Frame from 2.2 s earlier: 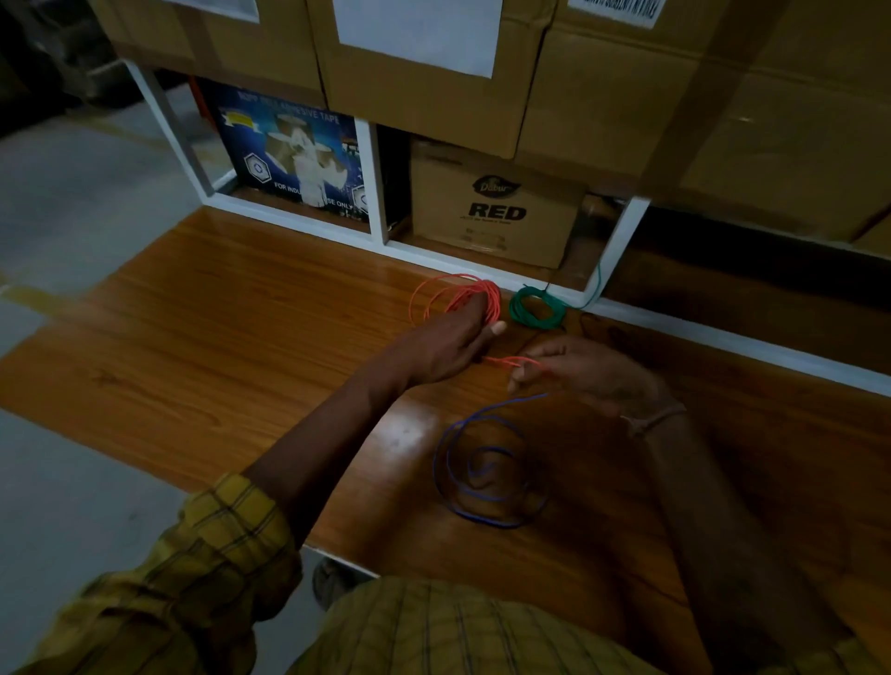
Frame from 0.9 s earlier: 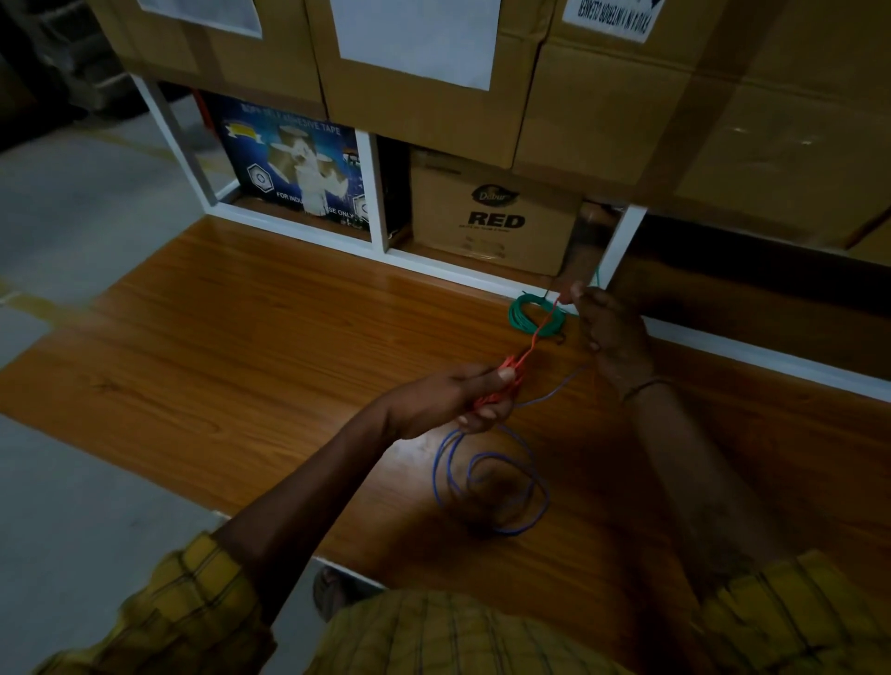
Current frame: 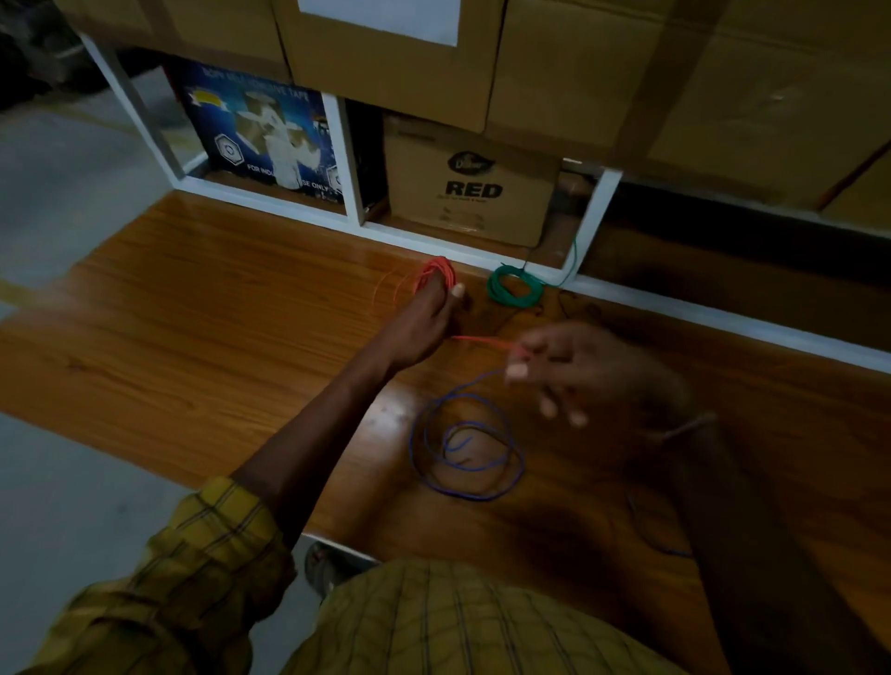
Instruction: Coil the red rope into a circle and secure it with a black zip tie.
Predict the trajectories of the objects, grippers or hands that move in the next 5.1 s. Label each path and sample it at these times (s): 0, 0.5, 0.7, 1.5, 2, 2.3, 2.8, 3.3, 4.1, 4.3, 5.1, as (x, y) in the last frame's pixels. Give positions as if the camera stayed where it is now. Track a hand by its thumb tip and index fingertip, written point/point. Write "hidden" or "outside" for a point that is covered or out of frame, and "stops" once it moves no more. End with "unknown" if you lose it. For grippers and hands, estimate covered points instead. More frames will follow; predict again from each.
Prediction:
red rope: (436, 278) (501, 341) (490, 312) (492, 323) (484, 277) (469, 258) (504, 326) (488, 279) (493, 325) (508, 336) (467, 257)
left hand: (466, 287)/(462, 297) (504, 311)/(526, 362) (487, 288)/(527, 319) (493, 304)/(499, 330) (474, 248)/(518, 261) (483, 247)/(504, 266) (515, 298)/(523, 332) (469, 245)/(519, 255) (500, 296)/(519, 329) (523, 305)/(549, 329) (492, 250)/(507, 270)
right hand: (509, 372)/(508, 383) (572, 265)/(570, 280) (533, 320)/(530, 331) (599, 258)/(593, 272) (520, 337)/(527, 356) (504, 377)/(497, 369) (618, 230)/(607, 246) (513, 340)/(505, 348) (597, 256)/(587, 272) (570, 257)/(575, 263) (513, 375)/(496, 369)

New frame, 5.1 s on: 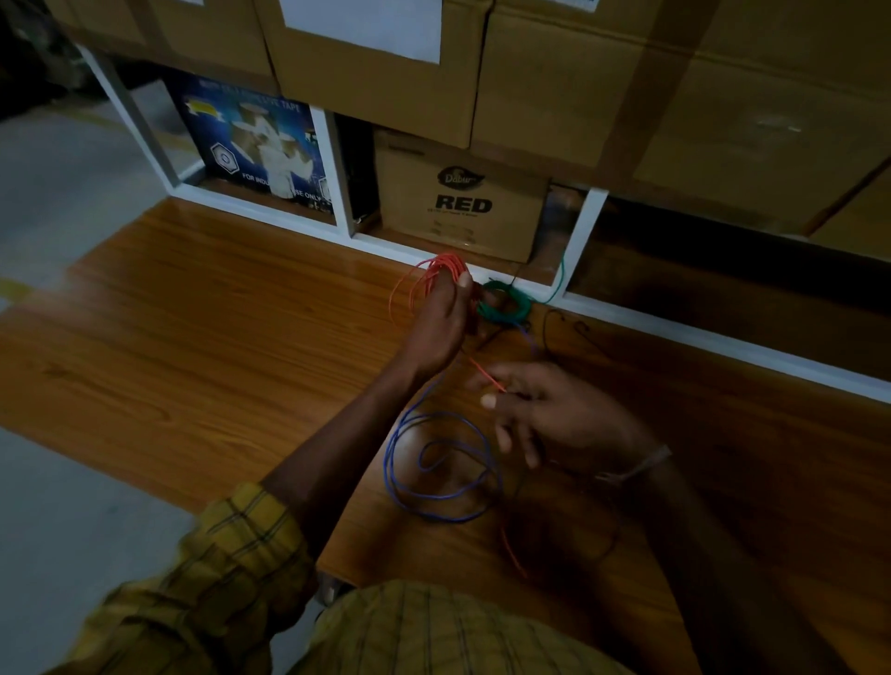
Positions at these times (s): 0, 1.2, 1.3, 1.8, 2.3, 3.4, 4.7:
red rope: (443, 276) (482, 310) (480, 309) (482, 304) (485, 315) (485, 322) (495, 353)
left hand: (468, 269)/(485, 289) (477, 285)/(515, 307) (475, 280)/(510, 300) (456, 267)/(501, 279) (458, 262)/(507, 274) (459, 281)/(482, 301) (495, 295)/(491, 317)
right hand: (485, 398)/(468, 391) (514, 338)/(504, 342) (513, 353)/(503, 348) (511, 366)/(515, 350) (502, 348)/(503, 343) (558, 361)/(569, 342) (534, 327)/(517, 321)

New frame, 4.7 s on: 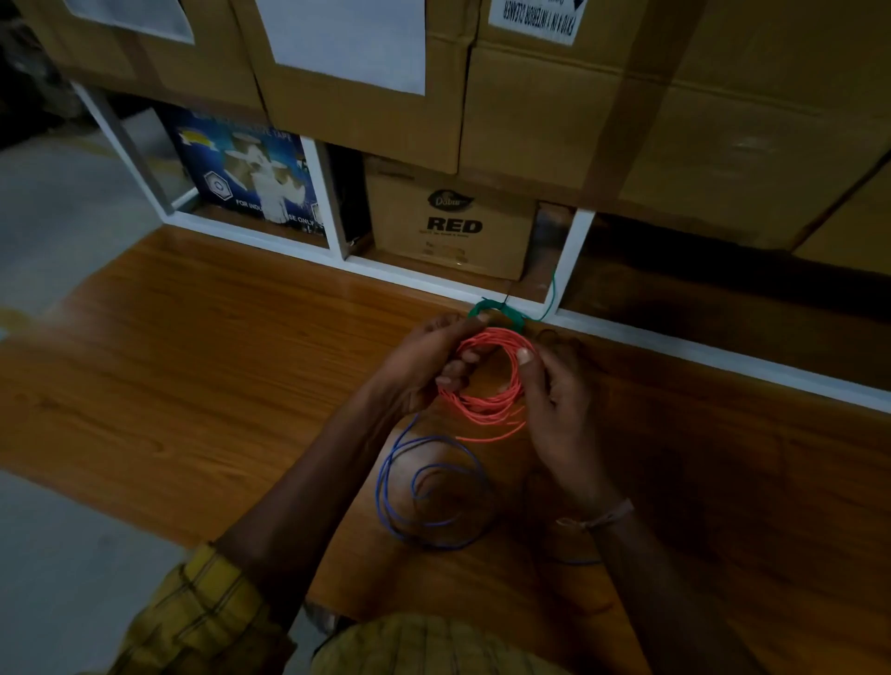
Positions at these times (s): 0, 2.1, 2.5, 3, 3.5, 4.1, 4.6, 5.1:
red rope: (487, 377) (488, 381) (488, 383) (490, 390) (497, 382) (516, 381) (519, 379) (526, 375)
black zip tie: hidden (567, 325) (541, 341) (534, 338) (542, 336) (554, 327) (547, 331) (548, 320)
left hand: (486, 319)/(482, 341) (479, 333)/(476, 343) (477, 334)/(476, 343) (493, 331)/(491, 341) (491, 329)/(498, 343) (507, 325)/(515, 330) (509, 324)/(511, 328) (520, 315)/(522, 319)
right hand: (525, 350)/(509, 343) (584, 338)/(583, 341) (557, 336)/(550, 329) (521, 364)/(514, 371) (519, 383)/(515, 364) (540, 338)/(568, 317) (557, 328)/(568, 318) (554, 310)/(563, 298)

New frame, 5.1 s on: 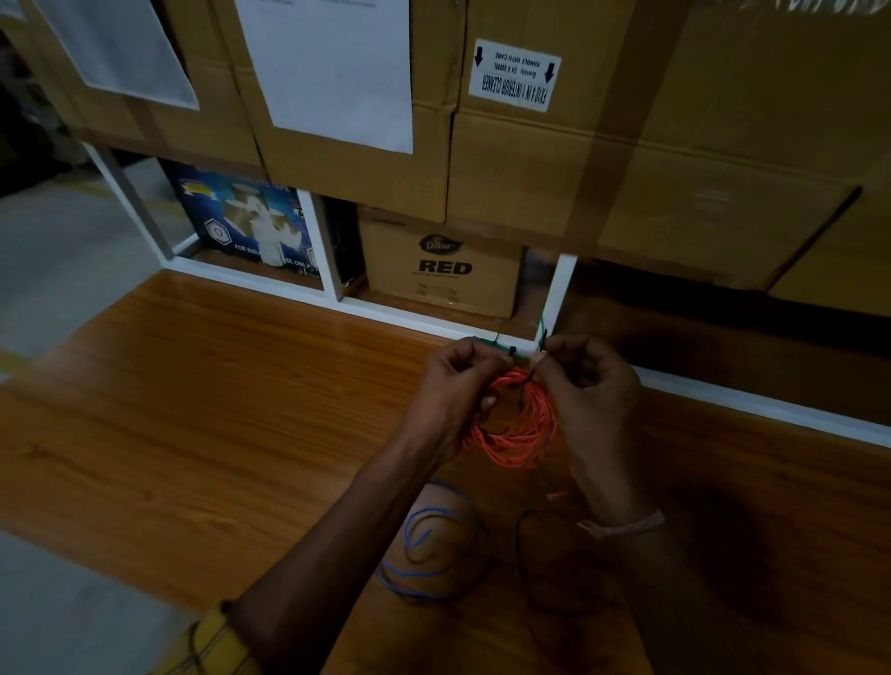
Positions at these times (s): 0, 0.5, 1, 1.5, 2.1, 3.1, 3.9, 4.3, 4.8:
black zip tie: (533, 366) (523, 365) (522, 358) (527, 359) (528, 349) (531, 353) stops
right hand: (538, 356)/(546, 345) (537, 359)/(538, 348) (536, 373)/(534, 364) (554, 358)/(559, 348) (545, 367)/(550, 358) (546, 372)/(545, 363) (548, 376)/(547, 366) (545, 381)/(546, 371) (545, 383)/(547, 371)

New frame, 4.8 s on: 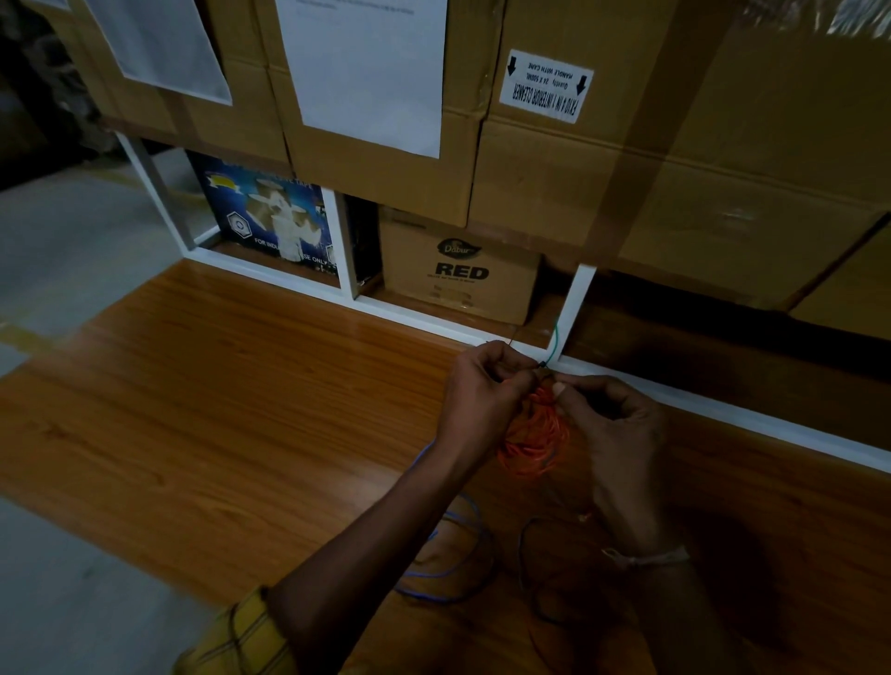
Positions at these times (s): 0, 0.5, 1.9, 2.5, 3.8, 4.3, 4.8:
red rope: (533, 433) (532, 433) (516, 453) (505, 455) (445, 406) (420, 347) (420, 355)
black zip tie: (543, 366) (544, 370) (539, 393) (526, 394) (438, 351) (424, 315) (429, 328)
left hand: (534, 371)/(532, 374) (535, 377)/(533, 377) (523, 396)/(520, 394) (500, 392)/(501, 398) (414, 363)/(429, 373) (388, 344)/(393, 344) (387, 369)/(392, 370)
right hand: (561, 391)/(563, 380) (560, 391)/(561, 382) (554, 378)/(551, 371) (547, 370)/(543, 372) (442, 400)/(455, 375) (415, 327)/(431, 337) (439, 335)/(455, 326)

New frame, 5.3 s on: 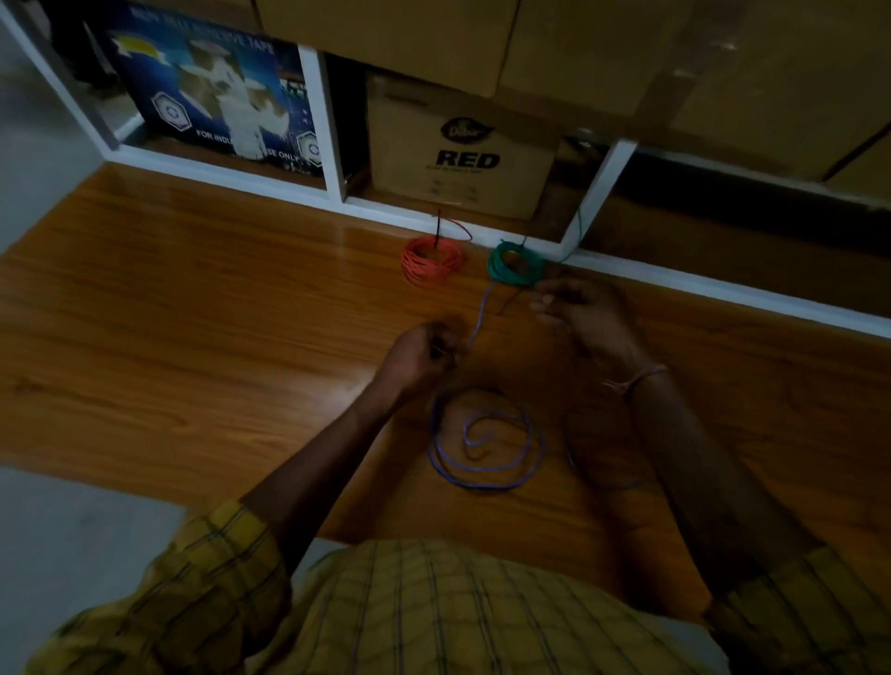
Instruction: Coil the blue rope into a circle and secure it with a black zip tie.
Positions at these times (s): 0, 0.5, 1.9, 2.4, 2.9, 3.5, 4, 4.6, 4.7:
blue rope: (483, 438) (484, 435) (477, 472) (517, 440) (527, 342) (485, 392) (447, 382) (508, 374) (512, 366)
left hand: (453, 361)/(453, 355) (490, 422)/(471, 407) (480, 305)/(521, 300) (494, 310)/(504, 303) (486, 304)/(511, 328) (483, 276)/(524, 281) (449, 231)/(466, 226) (477, 274)/(485, 278) (475, 281)/(486, 292)
right hand: (542, 303)/(537, 291) (536, 419)/(537, 415) (456, 418)/(464, 424) (526, 408)/(523, 413) (604, 258)/(570, 272) (509, 310)/(502, 352) (469, 442)/(440, 407) (546, 307)/(518, 317) (556, 282)/(534, 295)

